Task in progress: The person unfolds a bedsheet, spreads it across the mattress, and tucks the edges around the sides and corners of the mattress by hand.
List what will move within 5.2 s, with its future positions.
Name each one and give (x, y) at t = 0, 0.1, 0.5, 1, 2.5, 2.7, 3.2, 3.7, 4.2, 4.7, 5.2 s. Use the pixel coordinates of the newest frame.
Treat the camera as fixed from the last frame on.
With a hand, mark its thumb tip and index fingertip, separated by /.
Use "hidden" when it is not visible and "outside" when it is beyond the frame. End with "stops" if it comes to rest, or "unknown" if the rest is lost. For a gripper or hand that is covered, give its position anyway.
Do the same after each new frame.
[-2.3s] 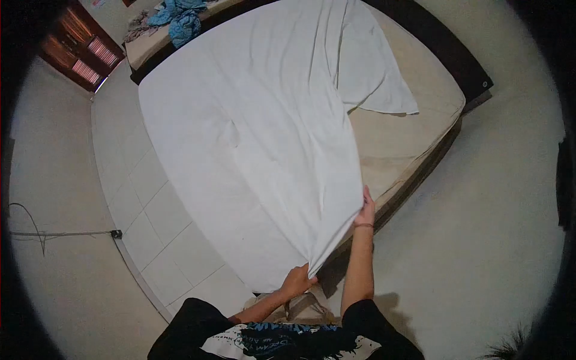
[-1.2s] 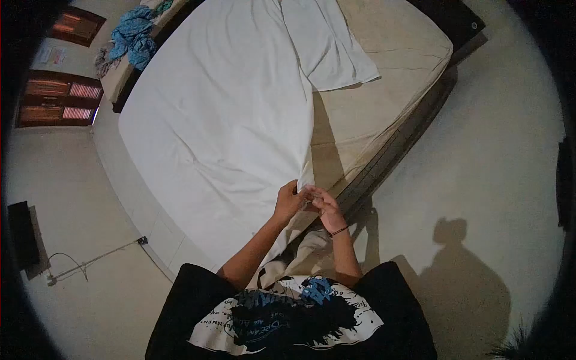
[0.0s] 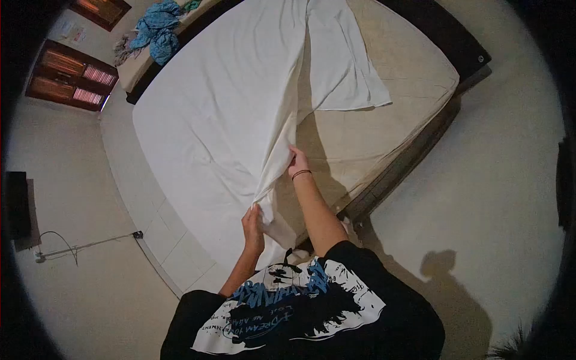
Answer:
white bedsheet: (248, 112) (256, 108) (298, 82) (302, 74) (334, 55) (314, 72) (297, 79) (293, 80) (301, 65) (338, 33) outside
left hand: (255, 205)/(261, 213) (257, 202)/(264, 205) (336, 179)/(328, 170) (340, 117)/(341, 122) (391, 128)/(374, 120) (365, 155)/(355, 151) (349, 159)/(345, 158) (309, 165)/(306, 167) (309, 166)/(306, 165) (337, 159)/(334, 161) (441, 35)/(440, 40)
right hand: (290, 143)/(286, 143) (304, 137)/(301, 136) (377, 120)/(381, 115) (365, 140)/(364, 137) (430, 85)/(427, 85) (411, 105)/(407, 108) (386, 89)/(384, 93) (388, 102)/(390, 107) (409, 79)/(409, 79) (451, 48)/(452, 48) (459, 46)/(457, 42)

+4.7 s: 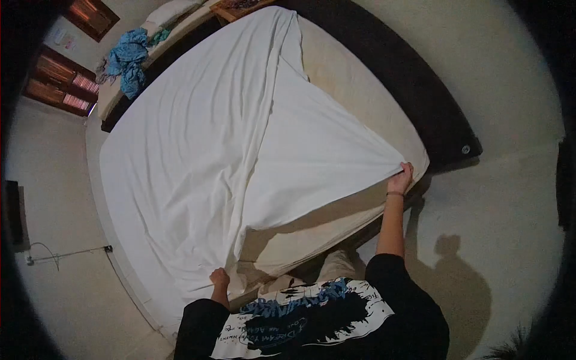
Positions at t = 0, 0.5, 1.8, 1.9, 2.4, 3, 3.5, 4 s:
white bedsheet: (232, 153) (297, 126) (324, 109) (332, 106) (336, 111) (359, 103) (379, 99) (368, 104)
left hand: (224, 275)/(223, 274) (372, 170)/(370, 173) (402, 163)/(400, 167) (408, 157)/(405, 161) (413, 128)/(413, 127) (409, 119)/(409, 117) (417, 117)/(417, 115) (413, 122)/(413, 117)
right hand: (403, 165)/(406, 162) (391, 197)/(391, 190) (436, 162)/(434, 166) (437, 162)/(434, 166) (431, 168)/(435, 172) (434, 171)/(429, 171) (436, 155)/(437, 156) (437, 171)/(437, 163)

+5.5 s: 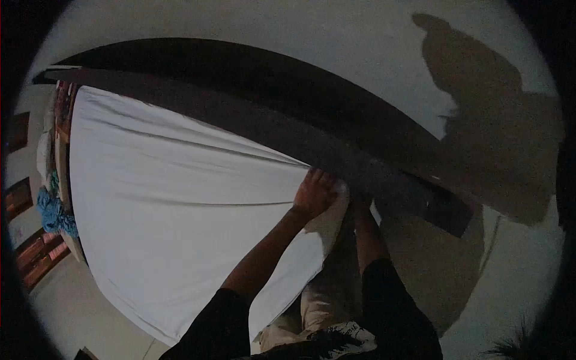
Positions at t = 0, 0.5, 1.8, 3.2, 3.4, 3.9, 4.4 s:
white bedsheet: (180, 207) (176, 205) (151, 211) (139, 204) (132, 200) stops
left hand: (338, 195)/(333, 176) (272, 170)/(262, 153) (220, 210)/(206, 217) (188, 210)/(180, 209) (167, 141)/(161, 130) (170, 120)/(166, 106) (153, 162)/(139, 158)
right hand: (355, 180)/(358, 177) (365, 205)/(363, 199) (269, 158)/(267, 135) (183, 125)/(192, 103) (183, 125)/(187, 102) (175, 133)/(179, 116) (186, 126)/(182, 106)

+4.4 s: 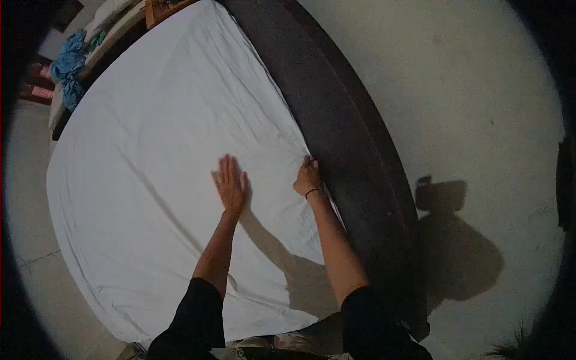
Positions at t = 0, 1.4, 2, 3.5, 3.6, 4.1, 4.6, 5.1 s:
white bedsheet: (184, 180) (186, 162) (182, 148) (178, 133) (178, 134) (175, 127) (202, 164) (239, 219)
left hand: (243, 175)/(233, 158) (246, 194)/(232, 176) (248, 195)/(233, 178) (247, 200)/(232, 184) (247, 200)/(232, 185) (246, 197)/(232, 182) (244, 193)/(229, 177) (260, 203)/(237, 184)
right hand: (299, 178)/(308, 157) (283, 125)/(300, 104) (269, 99)/(288, 81) (238, 47)/(254, 32) (240, 48)/(257, 35) (259, 77)/(271, 61) (328, 226)/(344, 205) (342, 260)/(361, 244)

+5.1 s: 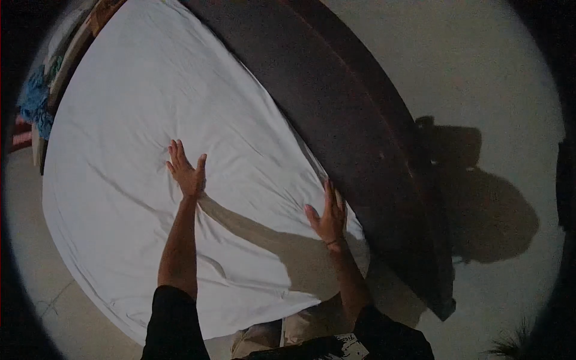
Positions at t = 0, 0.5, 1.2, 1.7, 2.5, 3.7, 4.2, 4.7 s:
white bedsheet: (180, 175) (178, 177) (200, 184) (222, 188) (230, 196) (233, 207) (205, 213) (190, 216)
left hand: (206, 156)/(179, 141) (199, 209)/(179, 194) (287, 279)/(290, 273) (345, 204)/(348, 188) (347, 219)/(354, 202) (300, 298)/(297, 287) (274, 311)/(276, 303) (271, 312)/(275, 304)
right hand: (310, 205)/(331, 182) (321, 201)/(341, 185) (367, 232)/(357, 230) (371, 230)/(364, 226) (375, 232)/(370, 229) (343, 261)/(341, 257) (346, 257)/(344, 254) (326, 277)/(324, 276)

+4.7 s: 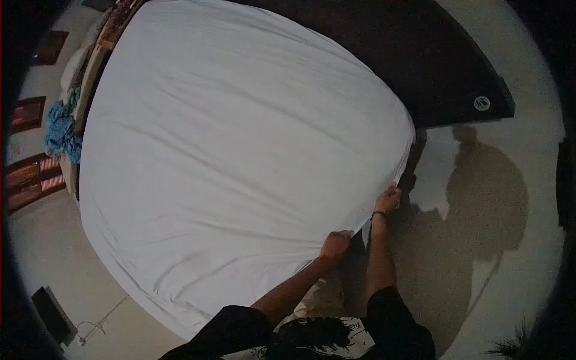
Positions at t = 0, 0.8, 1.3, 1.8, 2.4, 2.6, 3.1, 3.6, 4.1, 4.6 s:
white bedsheet: (234, 148) (216, 134) (192, 151) (185, 188) (195, 191) (209, 202) (212, 213) (231, 219) (201, 224) (183, 256)
left hand: (344, 247)/(346, 237) (260, 269)/(264, 282) (267, 263)/(267, 276) (258, 269)/(267, 274) (266, 274)/(270, 269) (279, 270)/(281, 263) (290, 272)/(294, 265) (288, 292)/(293, 286) (266, 303)/(270, 294) (252, 327)/(256, 323)
right hand: (395, 183)/(392, 188) (319, 81)/(323, 59) (265, 169)/(253, 149) (244, 200)/(230, 184) (263, 216)/(246, 211) (292, 250)/(279, 249) (243, 182)/(227, 174) (273, 226)/(257, 222) (278, 272)/(263, 271) (234, 232)/(216, 223)

